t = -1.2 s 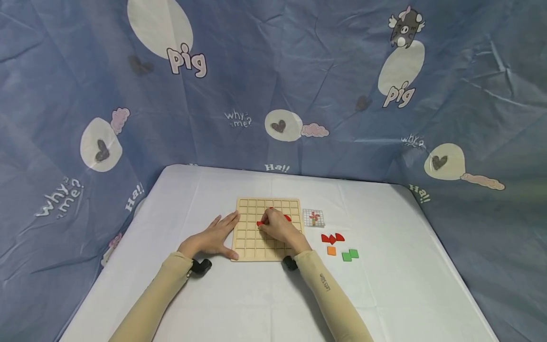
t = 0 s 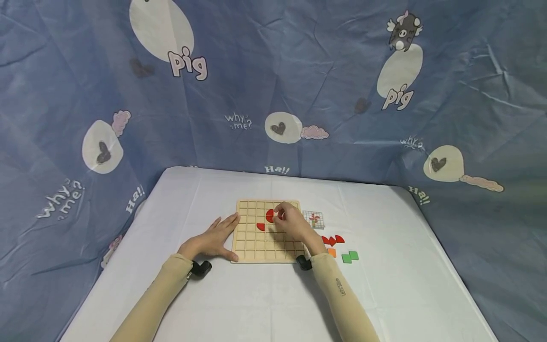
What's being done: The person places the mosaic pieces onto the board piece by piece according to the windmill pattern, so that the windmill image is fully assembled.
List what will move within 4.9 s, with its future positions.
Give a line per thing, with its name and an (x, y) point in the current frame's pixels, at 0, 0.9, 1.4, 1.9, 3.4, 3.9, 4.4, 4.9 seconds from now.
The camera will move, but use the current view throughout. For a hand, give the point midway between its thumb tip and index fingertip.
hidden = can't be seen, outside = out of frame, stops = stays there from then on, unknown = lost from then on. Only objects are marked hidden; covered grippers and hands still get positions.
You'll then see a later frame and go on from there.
right hand: (269, 215) (316, 220) (321, 237) (320, 241) (316, 236) stops

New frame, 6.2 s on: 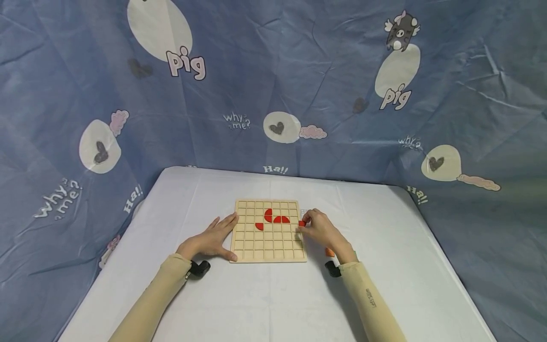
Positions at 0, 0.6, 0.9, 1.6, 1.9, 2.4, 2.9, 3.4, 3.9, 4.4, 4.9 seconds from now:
red quarter-circle mosaic piece: (302, 223) (280, 222) (275, 224) (268, 226) stops
right hand: (295, 226) (273, 225) (268, 226) (261, 229) (261, 228) (260, 226) (261, 226) (260, 227) (261, 227) (266, 223) (291, 218)

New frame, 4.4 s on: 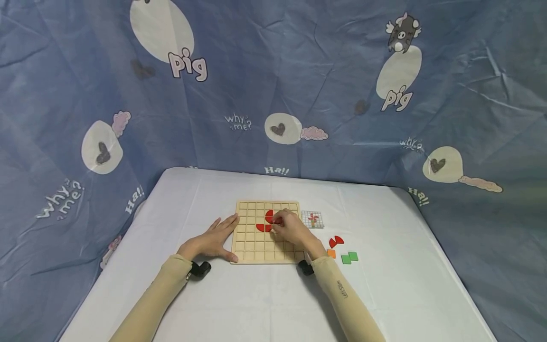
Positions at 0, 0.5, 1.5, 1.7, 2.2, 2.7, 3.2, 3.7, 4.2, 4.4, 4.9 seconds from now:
red quarter-circle mosaic piece: (332, 243) (332, 243) (332, 243) (332, 243) (332, 243) (331, 237) (328, 231) stops
right hand: (267, 224) (292, 220) (327, 240) (327, 243) (325, 244) (325, 238) (323, 234) stops

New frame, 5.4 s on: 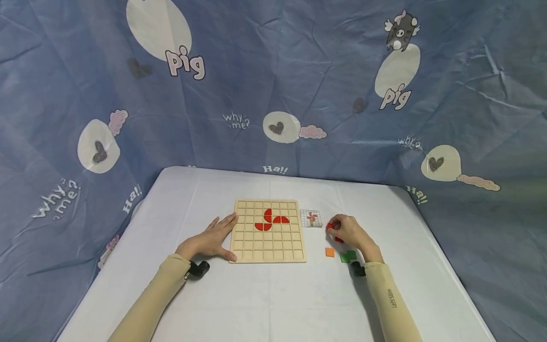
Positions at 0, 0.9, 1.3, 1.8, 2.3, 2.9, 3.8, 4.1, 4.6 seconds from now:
red quarter-circle mosaic piece: (330, 225) (309, 219) (290, 221) (279, 225) stops
right hand: (323, 229) (302, 222) (284, 224) (272, 227) (269, 227) (269, 228) (283, 219) (297, 219) (323, 226)

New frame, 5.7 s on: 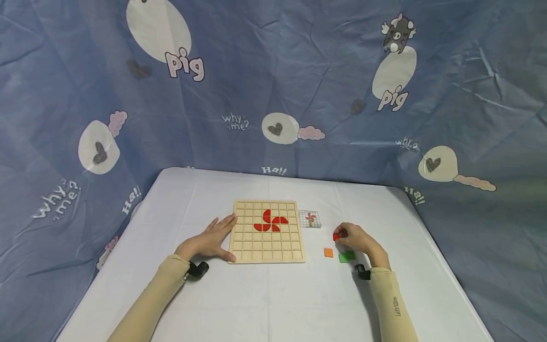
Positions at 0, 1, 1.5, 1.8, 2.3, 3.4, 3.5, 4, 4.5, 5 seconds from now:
red quarter-circle mosaic piece: (337, 237) (332, 232) (333, 230) (334, 228) (335, 228) (334, 227) (333, 226) (334, 223) (324, 221) (299, 225)
right hand: (330, 239) (328, 231) (328, 230) (327, 231) (329, 230) (327, 229) (327, 229) (326, 226) (317, 224) (293, 227)

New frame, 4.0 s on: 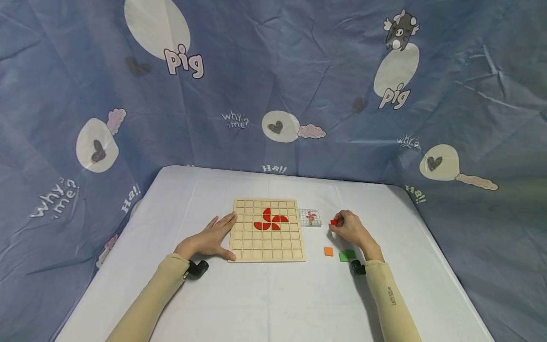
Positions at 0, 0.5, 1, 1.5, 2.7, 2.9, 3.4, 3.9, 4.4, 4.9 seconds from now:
red quarter-circle mosaic piece: (334, 222) (324, 220) (300, 224) (282, 231) (276, 234) stops
right hand: (326, 225) (317, 223) (293, 226) (276, 233) (270, 236) (270, 235) (270, 235) (276, 232) (309, 233) (341, 247)

